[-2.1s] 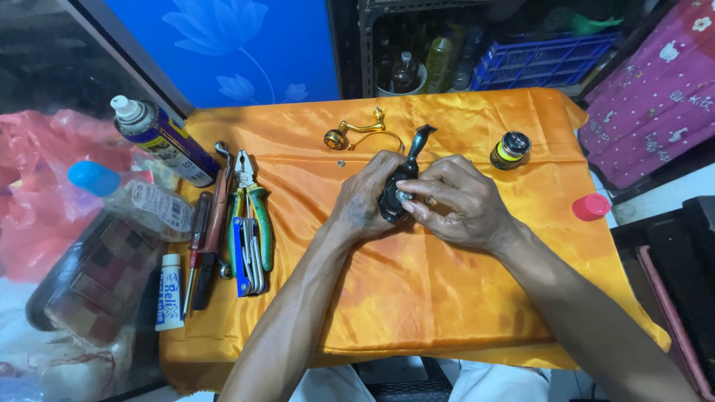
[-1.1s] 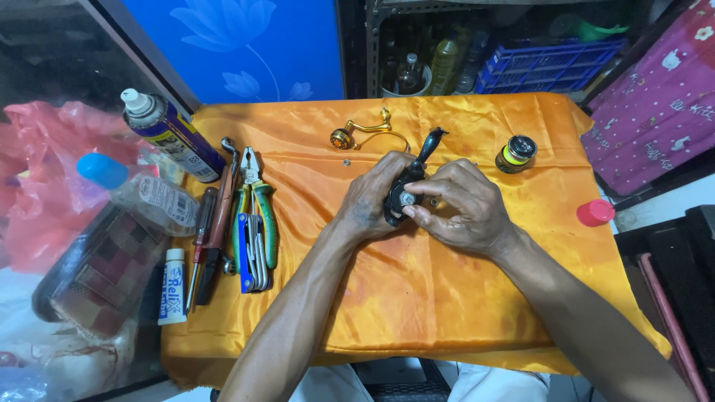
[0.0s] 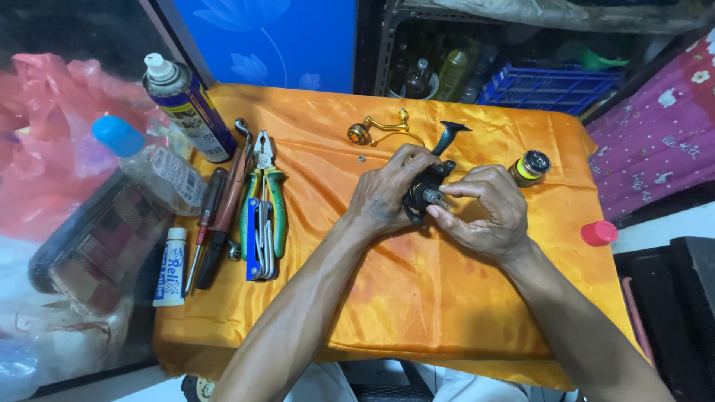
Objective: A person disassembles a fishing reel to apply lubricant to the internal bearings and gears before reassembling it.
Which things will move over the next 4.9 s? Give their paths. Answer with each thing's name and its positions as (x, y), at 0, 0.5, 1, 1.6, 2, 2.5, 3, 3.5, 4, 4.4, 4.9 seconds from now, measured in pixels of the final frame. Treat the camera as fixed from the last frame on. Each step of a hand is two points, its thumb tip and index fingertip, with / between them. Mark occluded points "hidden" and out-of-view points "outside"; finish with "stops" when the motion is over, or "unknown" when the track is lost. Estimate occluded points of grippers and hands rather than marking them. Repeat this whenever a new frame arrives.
left hand: (429, 209)/(446, 168) (433, 208)/(446, 166) (433, 207)/(443, 164) (442, 203)/(441, 171) (447, 202)/(443, 172) (445, 206)/(443, 173) (444, 204)/(442, 173) (444, 203)/(442, 171) (445, 204)/(441, 172) (440, 201)/(439, 169) (428, 206)/(438, 165)
right hand: (432, 205)/(442, 186) (426, 202)/(439, 186) (423, 201)/(443, 189) (426, 202)/(437, 186) (431, 203)/(435, 184) (433, 204)/(435, 185) (428, 205)/(436, 187) (429, 204)/(435, 183) (427, 203)/(434, 184) (430, 203)/(434, 183) (430, 200)/(435, 174)

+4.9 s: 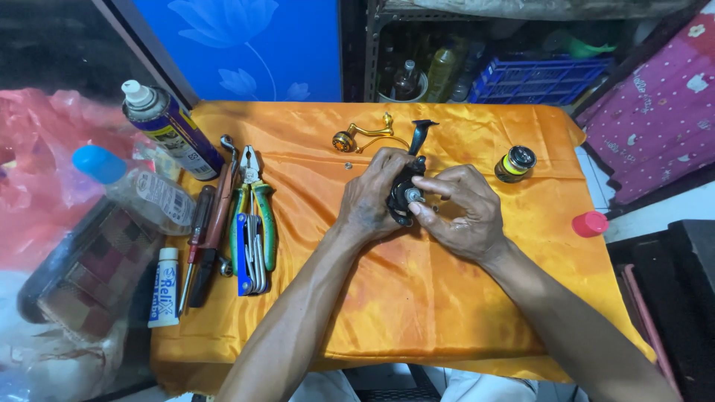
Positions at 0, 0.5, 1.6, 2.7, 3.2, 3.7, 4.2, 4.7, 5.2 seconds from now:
black fishing reel body: (407, 186) (406, 186) (408, 186) (408, 186) (408, 186) (407, 181) (393, 171) (394, 174) (407, 181)
thin metal washer: hidden hidden hidden hidden hidden (412, 222) (412, 222) (409, 222) (438, 171)
left hand: (414, 208)/(420, 168) (414, 206)/(421, 168) (418, 206)/(421, 175) (417, 209)/(423, 176) (418, 208)/(419, 176) (416, 210)/(417, 172) (406, 188)/(401, 158) (407, 191)/(402, 161) (417, 203)/(414, 168)
right hand: (413, 203)/(415, 177) (411, 201)/(417, 180) (409, 204)/(415, 179) (412, 200)/(415, 181) (411, 199)/(415, 180) (415, 199)/(423, 170) (416, 227)/(412, 214) (415, 223)/(421, 227) (440, 177)/(440, 169)

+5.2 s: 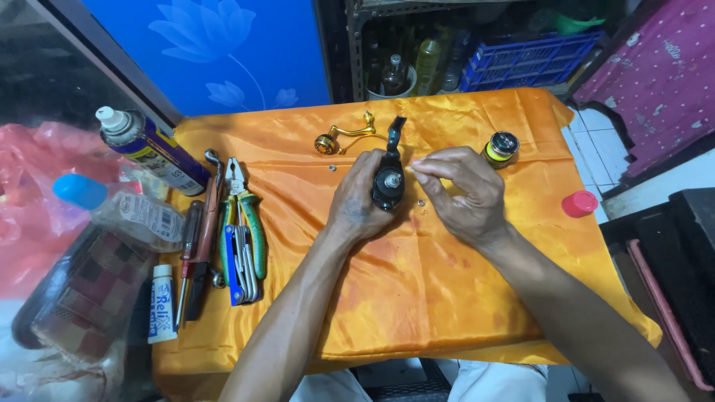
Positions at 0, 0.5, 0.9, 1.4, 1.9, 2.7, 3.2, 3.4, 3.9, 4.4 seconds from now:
thin metal washer: (411, 166) (397, 173) (395, 176) (394, 181) (393, 182) hidden hidden hidden hidden hidden
right hand: (414, 172)/(413, 165) (405, 182)/(400, 177) (402, 184)/(397, 178) (401, 194)/(396, 189) (404, 196)/(397, 189) (399, 196)/(394, 180) (403, 195)/(406, 185) (403, 195)/(404, 185) (396, 191)/(397, 174) (393, 189)/(397, 172)

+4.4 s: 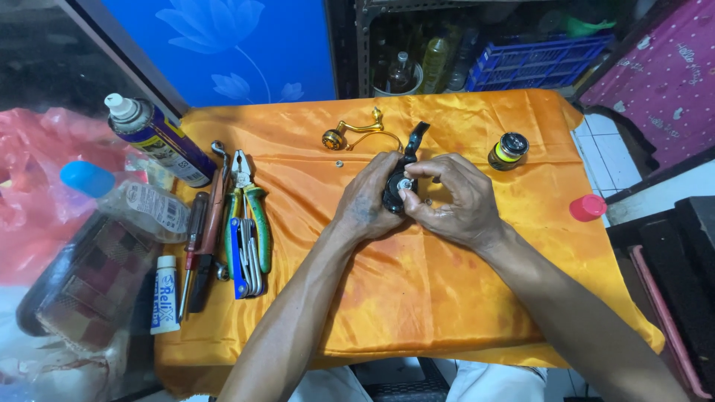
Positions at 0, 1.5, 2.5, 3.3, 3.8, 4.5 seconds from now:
small metal bearing ring: hidden hidden (432, 204) (432, 204) (432, 204) (428, 169)
right hand: (402, 186)/(407, 169) (403, 197)/(409, 165) (407, 197)/(407, 175) (437, 174)/(435, 156) (434, 206)/(434, 205) (434, 173)/(423, 166)

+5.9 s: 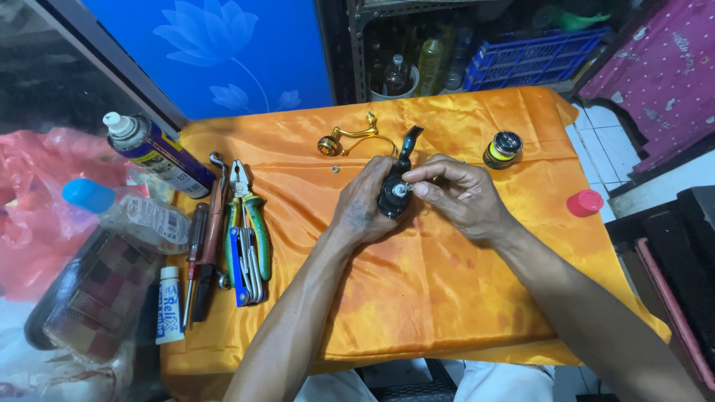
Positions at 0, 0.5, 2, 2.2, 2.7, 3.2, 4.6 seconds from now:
left hand: (412, 205)/(404, 172) (415, 205)/(407, 171) (412, 208)/(407, 173) (413, 210)/(406, 173) (427, 221)/(418, 180) (428, 213)/(418, 165) (358, 159)/(371, 136)
right hand: (415, 187)/(409, 177) (405, 192)/(400, 181) (408, 189)/(406, 184) (406, 190)/(402, 185) (407, 194)/(407, 185) (407, 207)/(404, 170) (387, 227)/(400, 176)

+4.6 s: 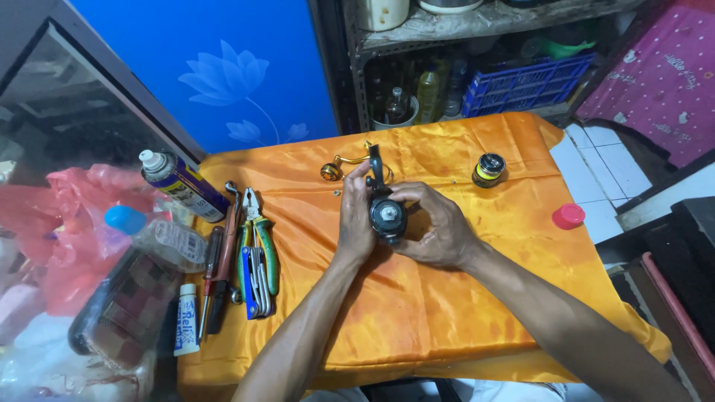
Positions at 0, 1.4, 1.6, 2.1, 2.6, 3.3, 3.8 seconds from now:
black fishing reel body: (387, 210) (378, 209) (383, 209) (386, 194) (374, 207) stops
white and blue grease tube: (188, 320) (188, 320) (188, 320) (188, 320) (188, 320) (186, 357) (194, 279)
left hand: (353, 182)/(366, 163) (369, 180)/(385, 201) (368, 174)/(386, 198) (371, 170)/(394, 187) (365, 179)/(379, 198) (363, 184)/(380, 197) (362, 180)/(377, 207)
right hand: (381, 241)/(390, 196) (379, 244)/(385, 186) (378, 252)/(394, 182) (215, 345)/(218, 309) (172, 326)/(166, 297) (159, 336)/(172, 290) (179, 254)/(169, 238)

